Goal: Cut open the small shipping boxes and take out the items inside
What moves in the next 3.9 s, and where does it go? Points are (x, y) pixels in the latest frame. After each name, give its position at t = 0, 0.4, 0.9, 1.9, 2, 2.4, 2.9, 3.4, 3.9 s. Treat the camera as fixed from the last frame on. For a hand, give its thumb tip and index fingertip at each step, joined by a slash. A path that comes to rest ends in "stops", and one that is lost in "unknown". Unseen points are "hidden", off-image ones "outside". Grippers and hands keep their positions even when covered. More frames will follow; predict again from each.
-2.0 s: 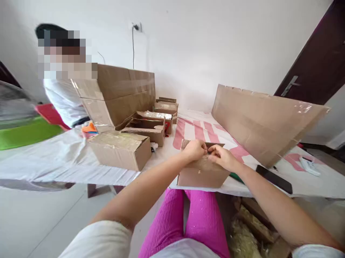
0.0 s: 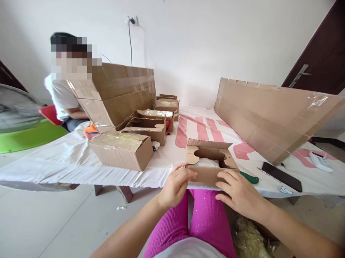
small cardboard box with notched flaps: (210, 165) (211, 166) (212, 173) (211, 171) stops
left hand: (186, 177)/(197, 178) (190, 183)/(197, 181) (194, 163)/(197, 163) (198, 157)/(196, 158) stops
right hand: (217, 193)/(215, 187) (220, 152)/(223, 138) (225, 162)/(222, 162) (216, 148)/(218, 152) (215, 149)/(217, 151) (217, 148)/(218, 150) (221, 146)/(217, 146) (217, 136)/(217, 137) (217, 136)/(218, 138)

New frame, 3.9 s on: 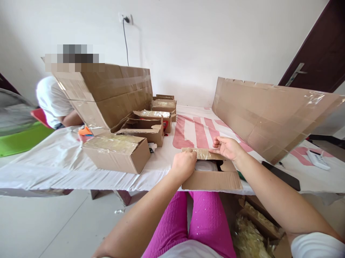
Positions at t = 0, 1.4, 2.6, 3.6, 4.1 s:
right hand: (215, 137)/(216, 139) (208, 154)/(212, 155) (207, 149)/(211, 154) (206, 153)/(209, 154) (207, 150)/(212, 155)

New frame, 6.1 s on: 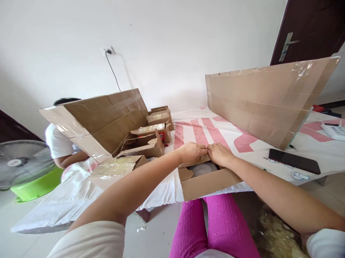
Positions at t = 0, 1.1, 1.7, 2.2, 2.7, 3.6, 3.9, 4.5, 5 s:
small cardboard box with notched flaps: (208, 177) (206, 174) (207, 174) (206, 174) (206, 174) (190, 180) (197, 178) (200, 170) (200, 172)
strip of clear packing tape: (206, 153) (192, 154) (201, 155) (191, 156) (166, 171) hidden hidden hidden hidden
left hand: (200, 156)/(203, 156) (180, 151)/(184, 153) (196, 155)/(199, 159) (182, 153)/(183, 154) (163, 163)/(159, 168) unknown
right hand: (206, 149)/(207, 151) (206, 149)/(207, 150) (206, 149)/(207, 150) (206, 150)/(207, 151) (209, 145)/(207, 148) (242, 181)/(239, 177) (249, 174)/(243, 171) (216, 166)/(220, 158) (220, 170)/(216, 162)

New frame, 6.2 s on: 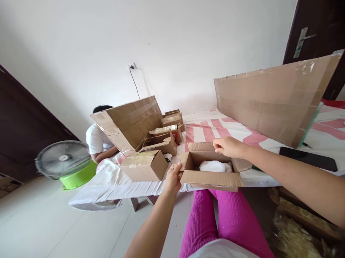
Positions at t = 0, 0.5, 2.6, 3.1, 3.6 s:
small cardboard box with notched flaps: (211, 168) (211, 170) (184, 158) stops
pink pack of wet wipes: (215, 167) (209, 168) (219, 138) (221, 143) (223, 144)
left hand: (181, 161)/(177, 170) (184, 165)/(185, 166) (219, 138)/(214, 137) (225, 152)/(224, 152) (177, 177)/(176, 186)
right hand: (217, 151)/(216, 152) (213, 168)/(211, 165) (225, 144)/(227, 137) (227, 146)/(231, 140) (198, 169)/(197, 155)

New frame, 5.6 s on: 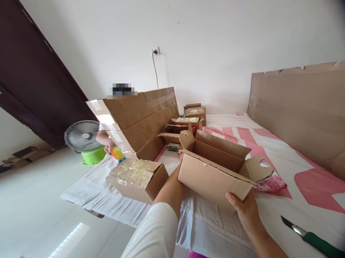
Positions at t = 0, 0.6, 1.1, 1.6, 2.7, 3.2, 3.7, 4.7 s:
small cardboard box with notched flaps: (216, 171) (207, 170) (181, 151) (165, 143) stops
pink pack of wet wipes: (272, 183) (272, 183) (272, 183) (272, 183) (185, 169) (176, 166) (169, 163) (169, 163)
small cardboard box with yellowish tape: (137, 181) (137, 181) (137, 181) (137, 181) (137, 181) (137, 181) (159, 188) (231, 213)
right hand: (227, 191)/(234, 182) (222, 187)/(228, 173) (194, 157)/(199, 149) (187, 162)/(189, 153) (196, 171)/(194, 159) unknown

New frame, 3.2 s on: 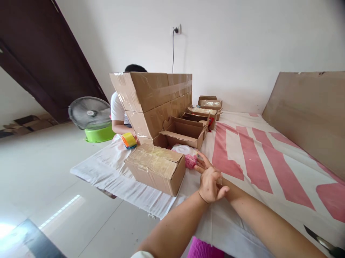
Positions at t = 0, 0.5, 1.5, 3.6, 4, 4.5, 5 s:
pink pack of wet wipes: (194, 158) (183, 154) stops
small cardboard box with yellowish tape: (156, 168) (182, 180) (270, 218) (270, 218) (267, 215) (264, 218) (263, 221)
green utility knife: (326, 242) (326, 242) (326, 242) (326, 242) (342, 245) (246, 180) (248, 184)
left hand: (227, 190)/(223, 178) (229, 230)/(225, 205) outside (240, 253)/(248, 241) (231, 211)/(230, 195) stops

